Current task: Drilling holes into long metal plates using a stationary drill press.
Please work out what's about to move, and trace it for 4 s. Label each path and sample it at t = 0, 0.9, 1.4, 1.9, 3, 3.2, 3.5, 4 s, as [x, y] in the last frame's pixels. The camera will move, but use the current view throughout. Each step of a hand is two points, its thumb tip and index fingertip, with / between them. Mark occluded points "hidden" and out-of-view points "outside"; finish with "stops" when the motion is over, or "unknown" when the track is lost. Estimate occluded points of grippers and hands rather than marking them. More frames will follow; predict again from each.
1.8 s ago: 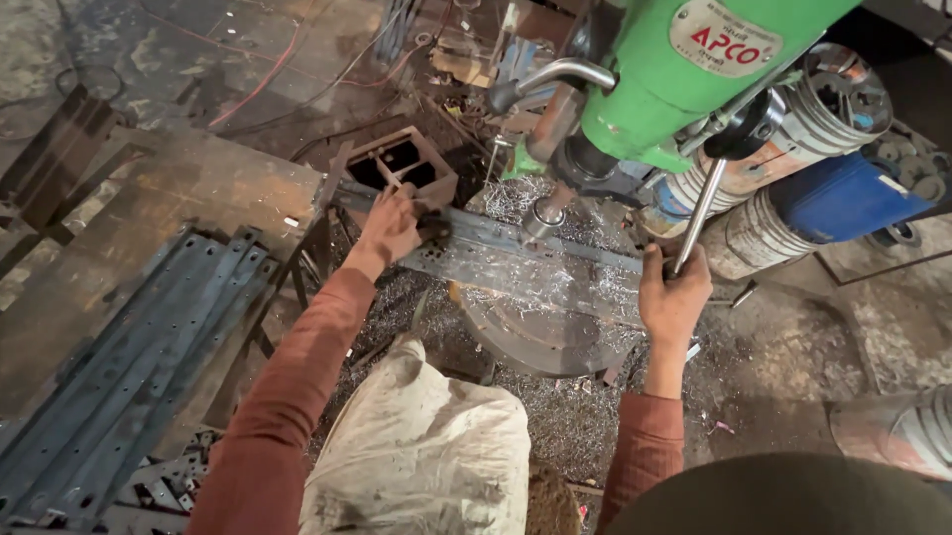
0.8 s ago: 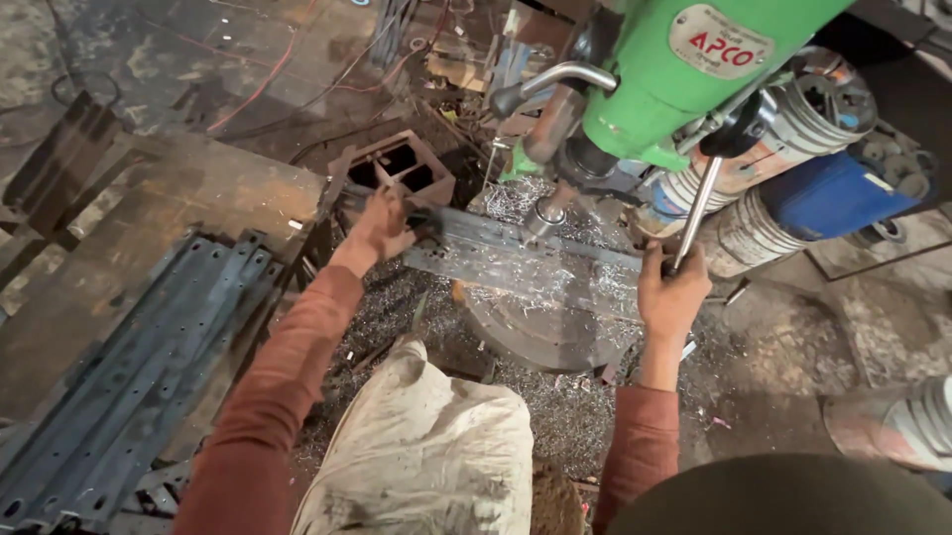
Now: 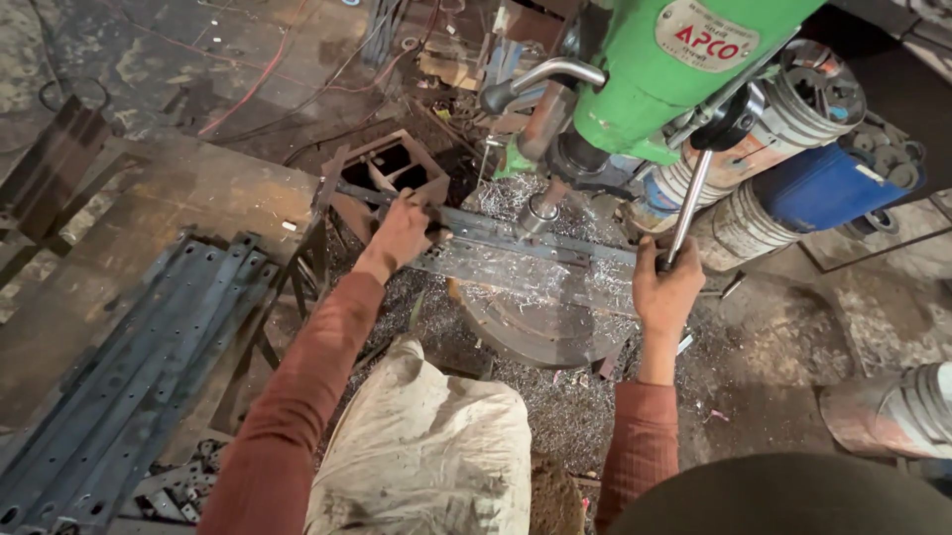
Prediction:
long gray metal plate with holes: [458, 233] [460, 231] [482, 236] [494, 243] [471, 237] [461, 238] [444, 242] [437, 246]
chrome drill press feed handle: [690, 205] [688, 211] [688, 210] [684, 210] [676, 185] stops
left hand: [442, 232]/[429, 219] [426, 236]/[424, 220] [453, 236]/[449, 229] [447, 247]/[443, 222] [419, 233]/[408, 214] [400, 241]/[387, 227] [379, 248]/[387, 229] [374, 248]/[391, 236]
right hand: [648, 238]/[659, 247] [646, 243]/[657, 254] [645, 239]/[654, 252] [652, 221]/[653, 233] [640, 219]/[650, 231] stops

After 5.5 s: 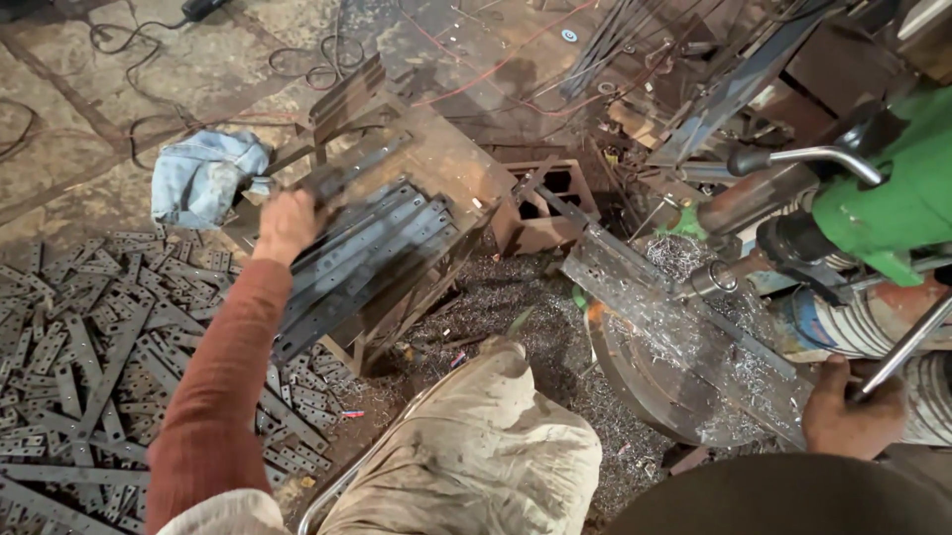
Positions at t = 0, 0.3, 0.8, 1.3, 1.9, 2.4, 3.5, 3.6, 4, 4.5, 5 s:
long gray metal plate with holes: hidden hidden [457, 231] [575, 256] [622, 264] [605, 254] [604, 257] [604, 258] [600, 267] [609, 254] [632, 278]
chrome drill press feed handle: [907, 345] [905, 342] [922, 353] [915, 349] [920, 351] [911, 349] [905, 350] [900, 349] [871, 342] [896, 343] [897, 340]
left hand: [321, 208]/[300, 203] [325, 225]/[307, 215] [454, 244]/[466, 234] [585, 263]/[607, 265] [635, 289]/[629, 270] [595, 253]/[601, 246] [595, 265]/[589, 252] [595, 266]/[587, 251] [592, 274]/[594, 262] [576, 249]/[583, 234] [578, 263]/[584, 253]
right hand: [836, 373]/[843, 380] [832, 366]/[839, 381] [849, 372]/[856, 385] [845, 367]/[855, 382] [847, 366]/[861, 378] [838, 360]/[844, 375] [841, 366]/[843, 378] [838, 363]/[842, 375] [828, 336]/[828, 344] [838, 358]/[841, 373] [839, 353]/[844, 362]

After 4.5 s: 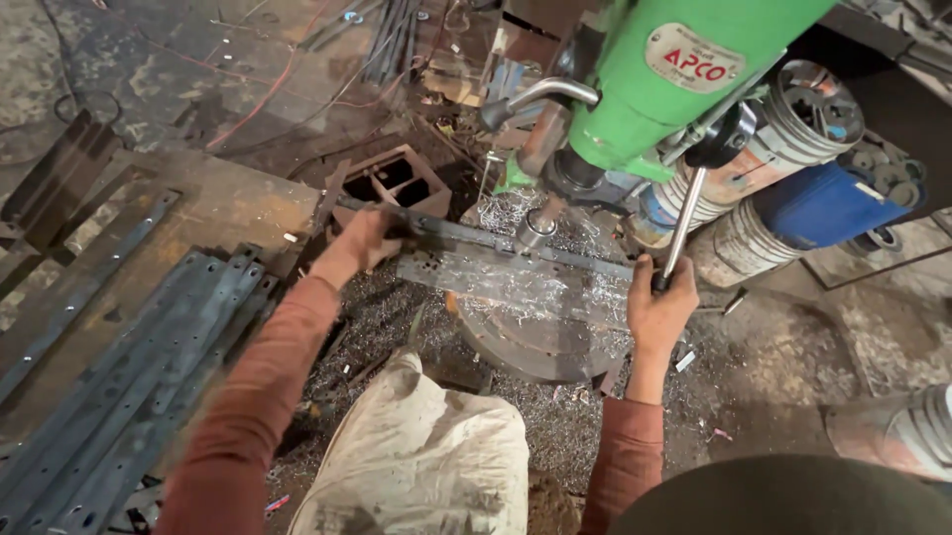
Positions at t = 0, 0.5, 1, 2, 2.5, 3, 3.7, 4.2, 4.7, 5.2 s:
long gray metal plate with holes: [440, 232] [480, 241] [492, 259] [408, 288] [212, 295] [381, 234] [419, 229] [422, 241] [444, 239] [435, 230]
left hand: [405, 242]/[407, 222] [424, 249]/[426, 236] [438, 265]/[432, 237] [350, 305]/[341, 304] [278, 357]/[289, 343] [441, 268]/[448, 266] [385, 223]/[388, 205] [423, 247]/[418, 227] [445, 254]/[442, 240] [430, 245]/[421, 234]

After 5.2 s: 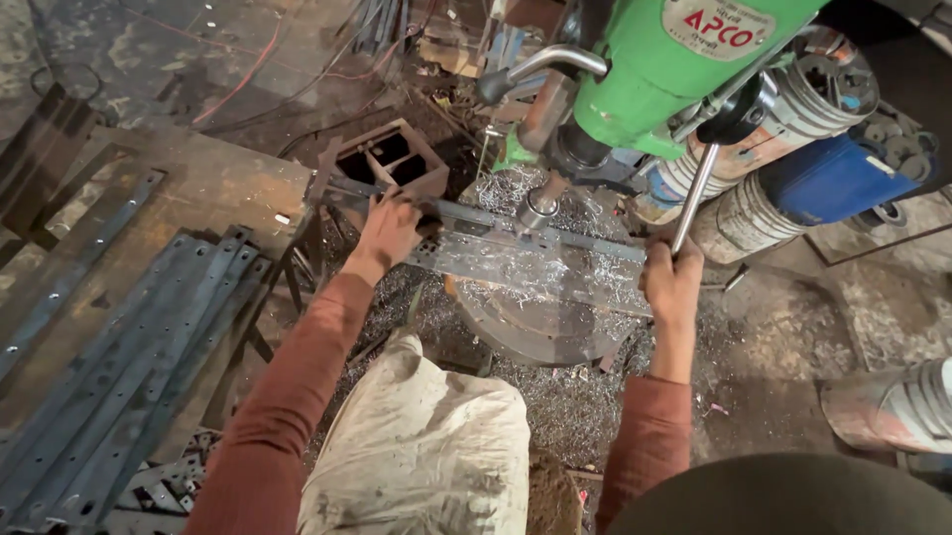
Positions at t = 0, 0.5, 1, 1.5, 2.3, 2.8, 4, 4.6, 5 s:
long gray metal plate with holes: [433, 214] [440, 230] [437, 225] [470, 231] [487, 251] [479, 245] [310, 362] [354, 358] [467, 365]
chrome drill press feed handle: [695, 199] [688, 211] [695, 219] [695, 209] [689, 223] [703, 233] [707, 219] stops
left hand: [428, 230]/[418, 218] [431, 243]/[433, 222] [381, 234]/[386, 204] [436, 239]/[436, 225] [453, 257]/[444, 232] [450, 250]/[445, 220] [253, 458]/[252, 434] [299, 457]/[288, 439] [377, 472]/[379, 459]
right hand: [659, 245]/[650, 243] [652, 232]/[651, 232] [666, 261]/[663, 256] [667, 257]/[664, 254] [658, 238]/[660, 240] [675, 276]/[671, 279] [678, 273]/[671, 270] stops

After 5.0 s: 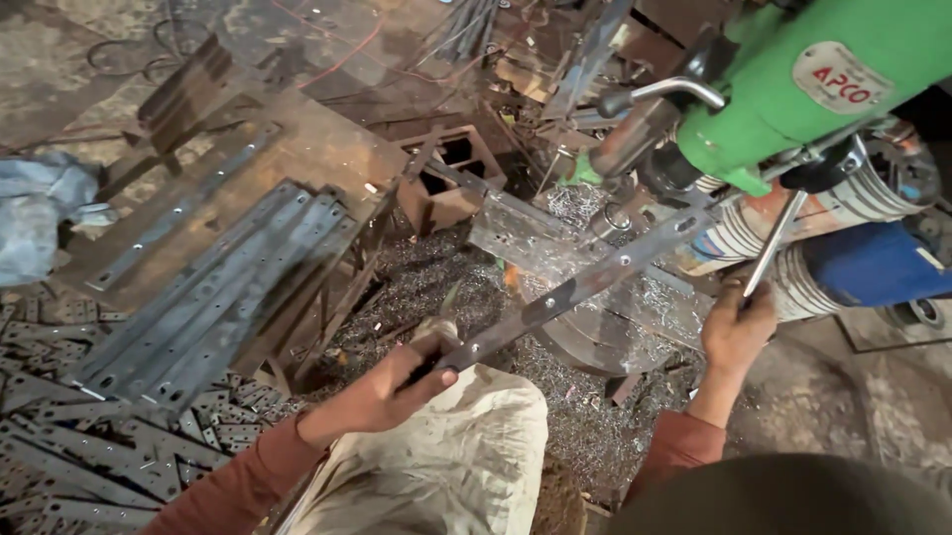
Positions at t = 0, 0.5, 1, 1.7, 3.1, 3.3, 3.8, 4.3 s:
long gray metal plate with holes: [553, 302] [377, 266] [209, 195] [216, 205] stops
long gray metal plate with holes: hidden hidden hidden [229, 279] [490, 244] [471, 225] [507, 218] [505, 218]
chrome drill press feed handle: [772, 245] [771, 239] [775, 241] [767, 235] [761, 247] [761, 249] [759, 251] [748, 245]
left hand: [456, 375]/[453, 370] [346, 321]/[337, 295] [192, 230]/[160, 219] [255, 276]/[236, 268] [508, 254]/[516, 237] [489, 233]/[499, 215] [518, 231]/[514, 221] [502, 224]/[505, 219]
right hand: [738, 282]/[733, 282] [732, 282]/[726, 283] [737, 292]/[729, 289] [729, 280]/[725, 281] [728, 286]/[730, 280] [730, 288]/[734, 280] [727, 287]/[726, 285] [703, 275]/[697, 276]

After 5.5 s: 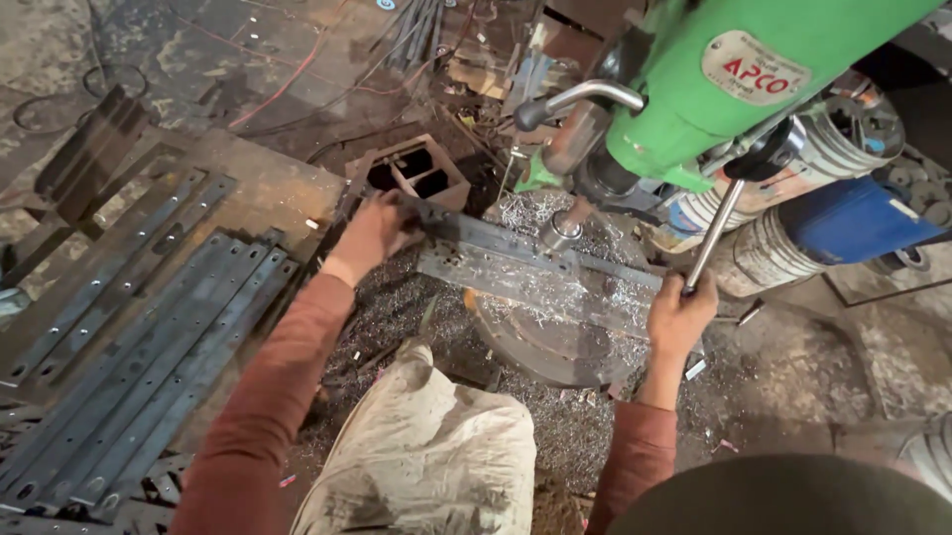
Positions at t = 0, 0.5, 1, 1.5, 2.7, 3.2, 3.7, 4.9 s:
long gray metal plate with holes: [469, 233] [489, 240] [508, 250] [500, 237] [394, 219] [449, 216] [456, 237] [459, 222]
chrome drill press feed handle: [714, 235] [717, 230] [714, 230] [715, 227] [707, 216] [711, 219] [713, 217] [706, 228]
left hand: [421, 231]/[421, 210] [450, 234]/[459, 228] [454, 236]/[457, 224] [461, 231]/[462, 223] [433, 279]/[438, 273] [460, 222]/[465, 206] [460, 251]/[465, 236] [427, 227]/[436, 205]
right hand: [682, 275]/[678, 272] [684, 276]/[682, 273] [676, 256]/[676, 259] stops

